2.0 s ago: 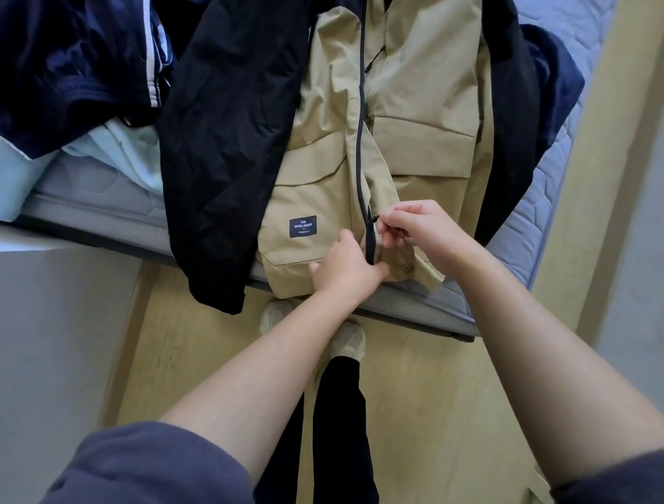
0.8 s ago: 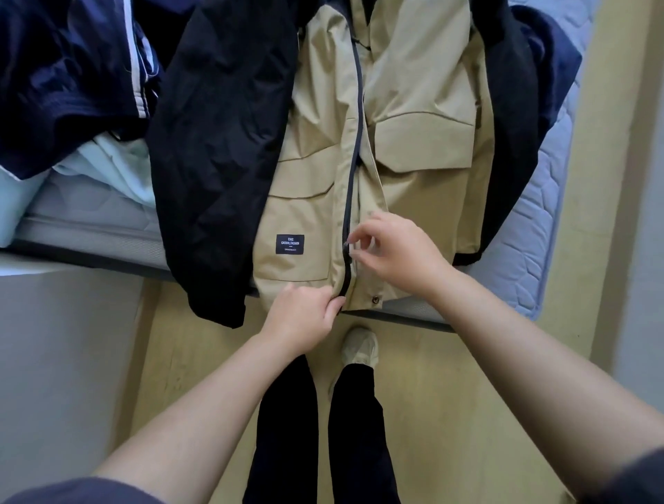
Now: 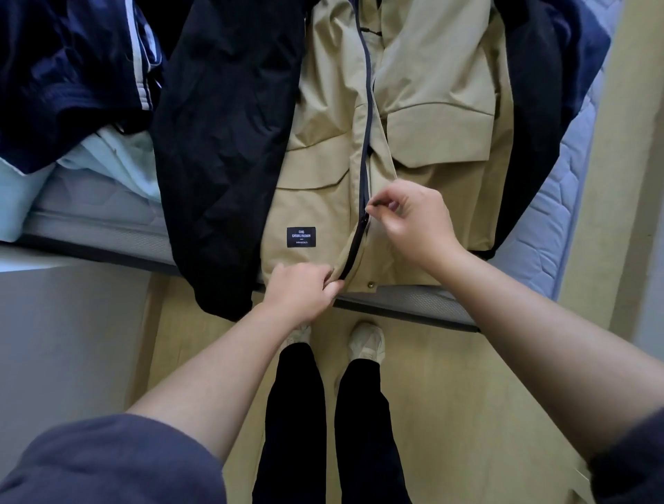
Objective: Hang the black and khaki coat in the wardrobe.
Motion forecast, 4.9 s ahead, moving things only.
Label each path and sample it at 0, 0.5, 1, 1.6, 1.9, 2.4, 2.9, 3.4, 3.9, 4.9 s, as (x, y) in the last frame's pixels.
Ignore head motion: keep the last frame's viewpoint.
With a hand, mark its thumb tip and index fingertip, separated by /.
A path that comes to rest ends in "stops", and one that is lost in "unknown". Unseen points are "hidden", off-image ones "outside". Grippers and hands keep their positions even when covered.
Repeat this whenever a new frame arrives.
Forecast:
black and khaki coat: (363, 119) (357, 114) (353, 96) (352, 115) (350, 116) (352, 118) (349, 111) (348, 108) (346, 110) (347, 115)
left hand: (342, 274)/(319, 285) (339, 243)/(328, 252) (365, 173)/(351, 181) (350, 186)/(331, 192) (353, 200)/(332, 206) (353, 203)/(332, 208) (357, 141)/(338, 149) (351, 122)/(343, 125) (344, 137)/(329, 140) (350, 107)/(336, 122)
right hand: (370, 206)/(369, 210) (373, 162)/(370, 165) (358, 138)/(358, 139) (395, 145)/(390, 142) (368, 137)/(368, 124) (373, 130)/(370, 136) (363, 91)/(361, 95) (359, 55)/(366, 59) (355, 69)/(354, 77) (355, 74)/(360, 79)

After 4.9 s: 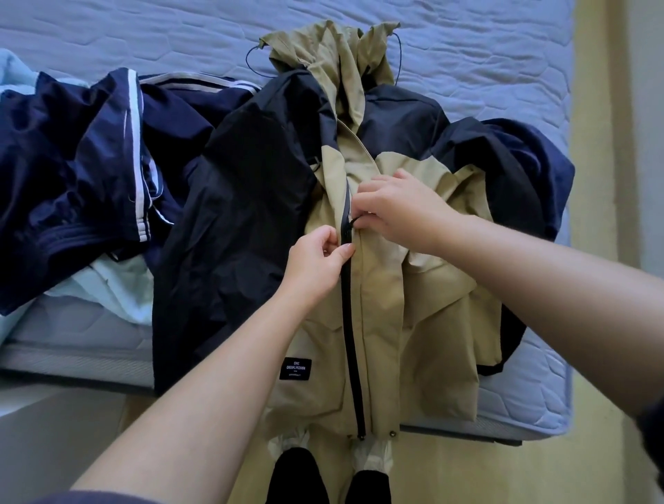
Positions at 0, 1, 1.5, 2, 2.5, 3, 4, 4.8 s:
black and khaki coat: (348, 249) (349, 239) (347, 241) (345, 258) (388, 260) (576, 384) hidden hidden
left hand: (350, 242)/(336, 255) (328, 246)/(309, 255) (349, 219)/(330, 227) (346, 262)/(339, 267) (372, 79)/(303, 99) (361, 175)/(399, 9) unknown
right hand: (354, 216)/(358, 217) (398, 128)/(388, 139) (389, 126)/(387, 132) (372, 187)/(380, 187) (449, 142)/(414, 126) unknown

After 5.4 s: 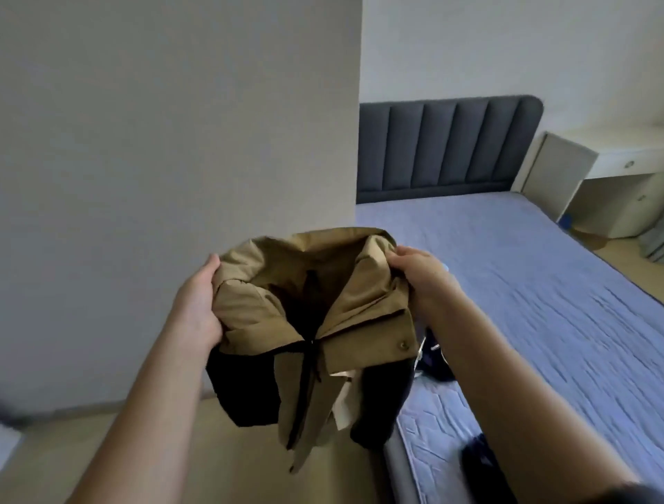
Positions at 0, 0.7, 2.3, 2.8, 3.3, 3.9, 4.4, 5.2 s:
black and khaki coat: (316, 343) outside hidden hidden hidden hidden hidden hidden
left hand: (220, 247)/(243, 258) outside unknown
right hand: (385, 251)/(375, 253) outside unknown

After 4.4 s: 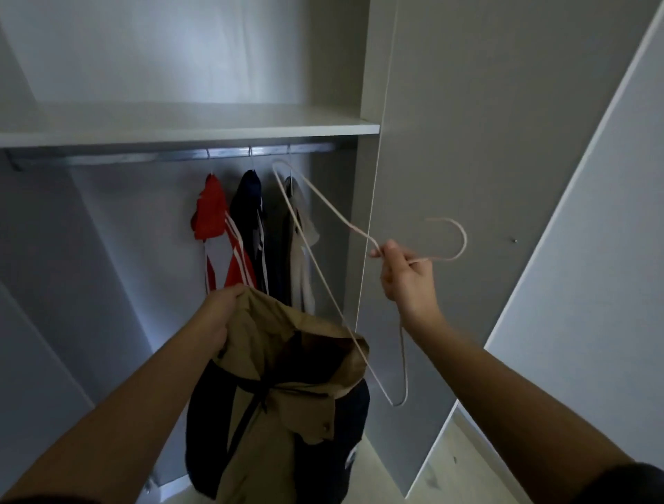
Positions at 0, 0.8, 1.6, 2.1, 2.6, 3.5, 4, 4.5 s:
black and khaki coat: (278, 405) (309, 368) (289, 352) (313, 366) (339, 371) (382, 335) (364, 350) (372, 360)
pale pink wire hanger: (358, 281) (352, 293) (325, 305) (327, 307) (336, 289) (365, 231) (336, 247) (334, 265)
left hand: (248, 291)/(258, 294) (269, 230)/(279, 238) (248, 211)/(235, 226) (255, 223)/(245, 238) (239, 241)/(236, 262) (328, 294)/(322, 308) (313, 320)/(317, 337) (318, 318)/(325, 336)
right hand: (389, 242)/(369, 257) (377, 299)/(379, 321) (357, 318)/(361, 339) (349, 316)/(362, 339) (343, 288)/(352, 309) (370, 220)/(369, 233) (347, 234)/(345, 247) (347, 253)/(344, 267)

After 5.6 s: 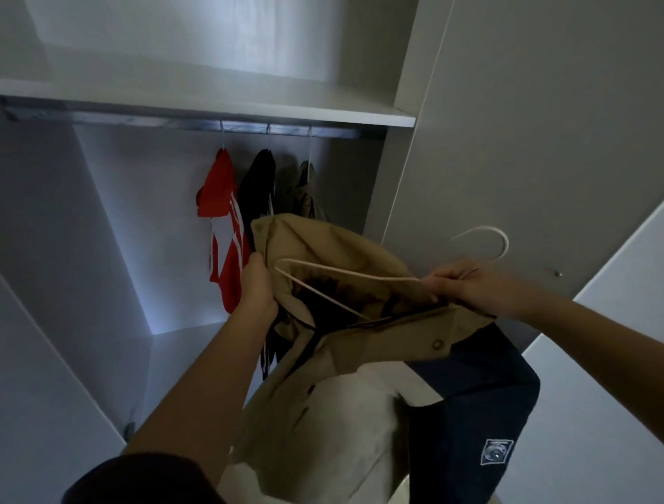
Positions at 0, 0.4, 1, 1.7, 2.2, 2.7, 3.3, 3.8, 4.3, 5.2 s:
black and khaki coat: (373, 379) (362, 372) (238, 350) (164, 254) (178, 227) (184, 235) (184, 243) (189, 249) (191, 249) (199, 254)
pale pink wire hanger: (399, 291) (371, 298) (215, 252) (166, 181) (167, 152) (177, 164) (184, 172) stops
left hand: (265, 251)/(277, 255) (264, 228)/(269, 242) (144, 252)/(138, 261) (116, 194)/(121, 205) (99, 167)/(101, 169) (110, 188)/(120, 195) (115, 197)/(112, 198) (111, 195)/(109, 200) (106, 194)/(103, 199) (174, 264)/(170, 270)
right hand: (419, 279)/(431, 302) (382, 285)/(393, 306) (209, 257)/(205, 264) (153, 175)/(147, 177) (152, 146)/(153, 150) (161, 156)/(169, 164) (185, 226)/(183, 222) (193, 272)/(196, 268) (170, 250)/(172, 250) (170, 247)/(168, 249)

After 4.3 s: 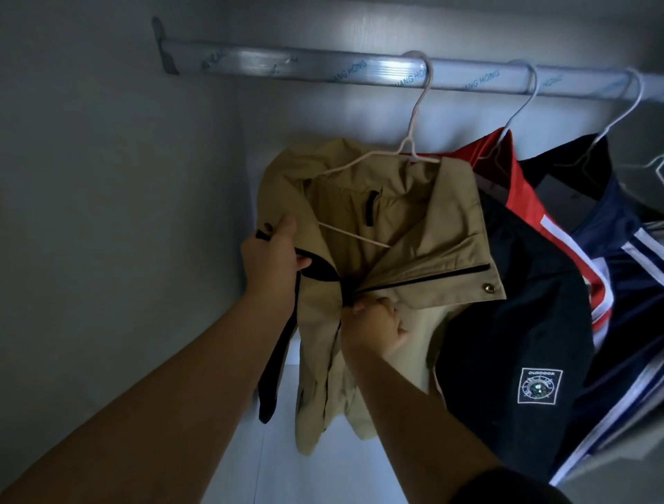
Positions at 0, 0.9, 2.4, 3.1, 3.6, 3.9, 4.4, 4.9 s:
black and khaki coat: (405, 322) (422, 336) (413, 302) (403, 284) (421, 306) (409, 323) (387, 305) (365, 297)
pale pink wire hanger: (399, 182) (399, 182) (399, 182) (399, 182) (402, 163) (399, 166) (393, 158) (386, 154)
left hand: (289, 210)/(284, 219) (363, 339)/(355, 346) (325, 136)/(331, 167) (277, 149)/(268, 153) (406, 167)/(409, 181) (397, 156)/(386, 161) (401, 182)/(393, 193) (396, 175)/(377, 196)
right hand: (353, 307)/(353, 303) (374, 317)/(379, 327) (425, 166)/(414, 178) (463, 124)/(439, 131) (446, 220)/(447, 218) (454, 272)/(453, 262) (422, 285)/(422, 263) (396, 299)/(403, 263)

